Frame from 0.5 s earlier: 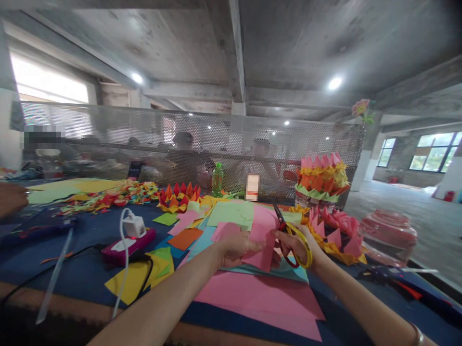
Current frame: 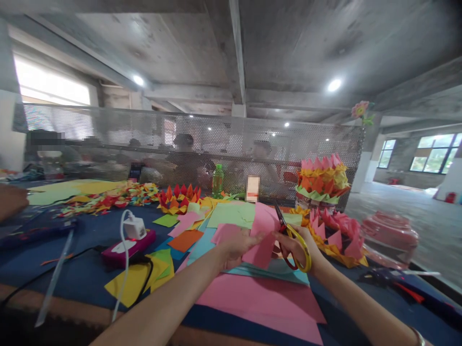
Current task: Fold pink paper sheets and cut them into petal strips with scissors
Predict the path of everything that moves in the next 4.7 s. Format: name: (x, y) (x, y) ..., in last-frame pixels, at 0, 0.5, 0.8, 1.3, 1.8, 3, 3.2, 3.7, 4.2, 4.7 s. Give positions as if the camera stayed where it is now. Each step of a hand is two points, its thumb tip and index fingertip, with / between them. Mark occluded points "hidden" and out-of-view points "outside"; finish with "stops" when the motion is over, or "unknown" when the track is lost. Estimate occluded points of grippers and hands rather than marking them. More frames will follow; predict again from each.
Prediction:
yellow-handled scissors: (291, 241) (285, 237) (288, 239) (287, 247) (287, 248) (286, 250) stops
pink paper piece: (262, 236) (250, 226) (243, 219) (252, 230) (253, 232) (252, 233) (252, 235) (251, 236) (250, 239) (250, 242)
left hand: (268, 233)/(270, 240) (257, 221)/(261, 234) (248, 216)/(254, 226) (256, 229)/(263, 240) (258, 232)/(260, 242) (257, 231)/(261, 244) (256, 231)/(261, 242) (255, 231)/(263, 241) (255, 231)/(260, 239) (256, 234)/(263, 244)
right hand: (272, 233)/(281, 244) (274, 235)/(274, 237) (279, 236)/(276, 246) (277, 245)/(279, 256) (278, 248)/(284, 260) (271, 249)/(279, 262) (269, 252)/(282, 260) (271, 253)/(286, 257) (272, 256)/(282, 259) (271, 256)/(281, 260)

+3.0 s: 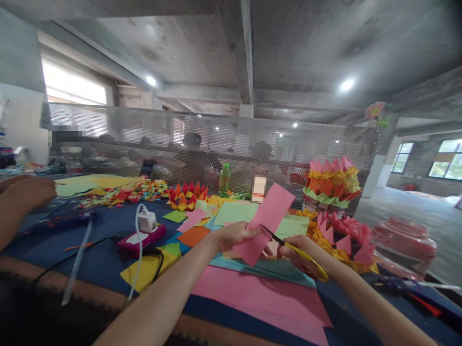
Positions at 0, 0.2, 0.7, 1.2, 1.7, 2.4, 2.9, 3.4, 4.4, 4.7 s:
pink paper piece: (259, 233) (258, 234) (257, 235) (256, 238) (256, 241) (255, 246) (254, 255) (256, 261) stops
left hand: (264, 230)/(268, 244) (263, 231)/(268, 241) (262, 230)/(270, 240) (262, 230)/(266, 239) (263, 233)/(269, 244) (264, 234)/(269, 245) (267, 242)/(270, 246) (268, 246)/(270, 246) (269, 248)/(272, 253) (268, 245)/(269, 249)
right hand: (278, 249)/(285, 262) (276, 251)/(288, 261) (277, 253)/(293, 259) (278, 256)/(288, 260) (278, 256)/(288, 260) (275, 257)/(282, 262) (278, 258)/(279, 266) (281, 263)/(278, 272) (277, 263)/(279, 276) (275, 263)/(280, 273)

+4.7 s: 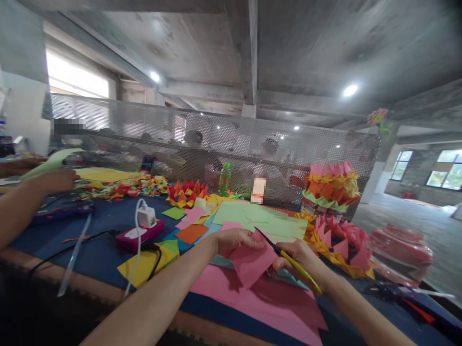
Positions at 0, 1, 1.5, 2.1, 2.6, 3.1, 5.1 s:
yellow-handled scissors: (287, 258) (289, 243) (305, 230) (306, 231) (278, 249) (275, 254) (302, 261)
pink paper piece: (253, 260) (245, 252) (233, 225) (222, 199) (252, 237) (253, 241) (260, 245)
pink paper offcut: hidden hidden (278, 219) (278, 219) (278, 219) (278, 219) (279, 240)
left hand: (266, 246)/(267, 249) (262, 240)/(263, 255) (239, 221)/(231, 221) (222, 198)/(226, 195) (258, 220)/(264, 228) (267, 223)/(269, 240) (275, 244)/(274, 238)
right hand: (273, 263)/(277, 274) (282, 242)/(284, 246) (297, 225)/(297, 228) (297, 224)/(299, 229) (282, 247)/(277, 246) (278, 249)/(275, 252) (274, 241)/(276, 251)

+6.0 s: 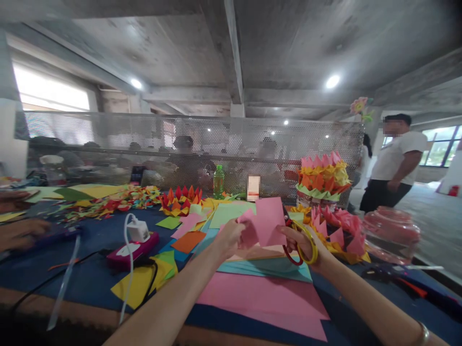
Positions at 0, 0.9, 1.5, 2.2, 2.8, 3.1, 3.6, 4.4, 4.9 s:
yellow-handled scissors: (297, 241) (293, 243) (289, 242) stops
pink paper piece: (248, 228) (256, 233) (258, 228) (258, 226) stops
pink paper offcut: (271, 221) (269, 227) (261, 227) (260, 226) stops
left hand: (254, 222)/(254, 223) (263, 228)/(263, 224) (265, 230)/(262, 225) (261, 221)/(261, 224) (263, 224)/(262, 225) (263, 222)/(262, 226) stops
right hand: (279, 226)/(292, 240) (275, 230)/(288, 246) (275, 227)/(285, 244) (272, 235)/(280, 244) (272, 235)/(281, 247) (272, 235)/(279, 244) (276, 226)/(286, 245) (272, 235)/(278, 244) (271, 235)/(277, 243)

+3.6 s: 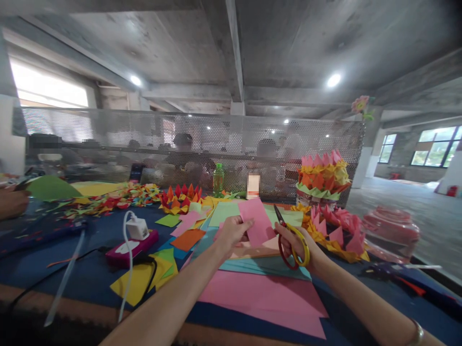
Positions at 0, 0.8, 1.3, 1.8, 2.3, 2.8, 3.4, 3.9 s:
left hand: (260, 219)/(257, 222) (261, 219)/(260, 221) (261, 219)/(259, 220) (261, 219)/(259, 221) (262, 221)/(259, 220) (255, 216)/(252, 213) (257, 215)/(257, 212) (259, 216)/(259, 214)
right hand: (276, 225)/(285, 244) (271, 234)/(277, 243) (271, 234)/(277, 242) (271, 235)/(273, 238) (268, 238)/(273, 242) (274, 231)/(273, 242) (268, 238)/(273, 249) (268, 239)/(272, 251)

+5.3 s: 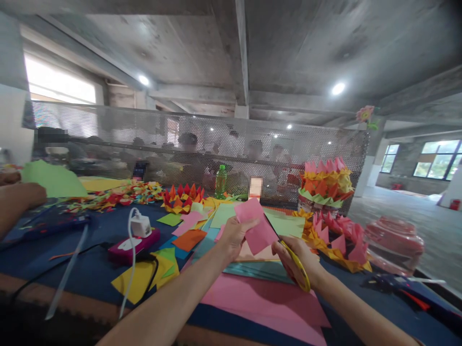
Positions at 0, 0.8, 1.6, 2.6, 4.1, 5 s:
yellow-handled scissors: (287, 254) (289, 254) (289, 255) (291, 255) (299, 241) (303, 239)
pink paper piece: (256, 226) (259, 231) (262, 237) (262, 236) (265, 246) (268, 230)
pink paper offcut: (257, 226) (260, 231) (263, 236) (264, 236) (266, 246) (269, 230)
left hand: (264, 220)/(261, 217) (269, 226)/(267, 223) (273, 231)/(270, 226) (272, 231)/(270, 229) (276, 245)/(276, 241) (276, 235)/(273, 234)
right hand: (272, 244)/(277, 258) (277, 240)/(281, 265) (275, 242)/(284, 260) (280, 238)/(287, 264) (276, 237)/(285, 228) (282, 231)/(294, 226)

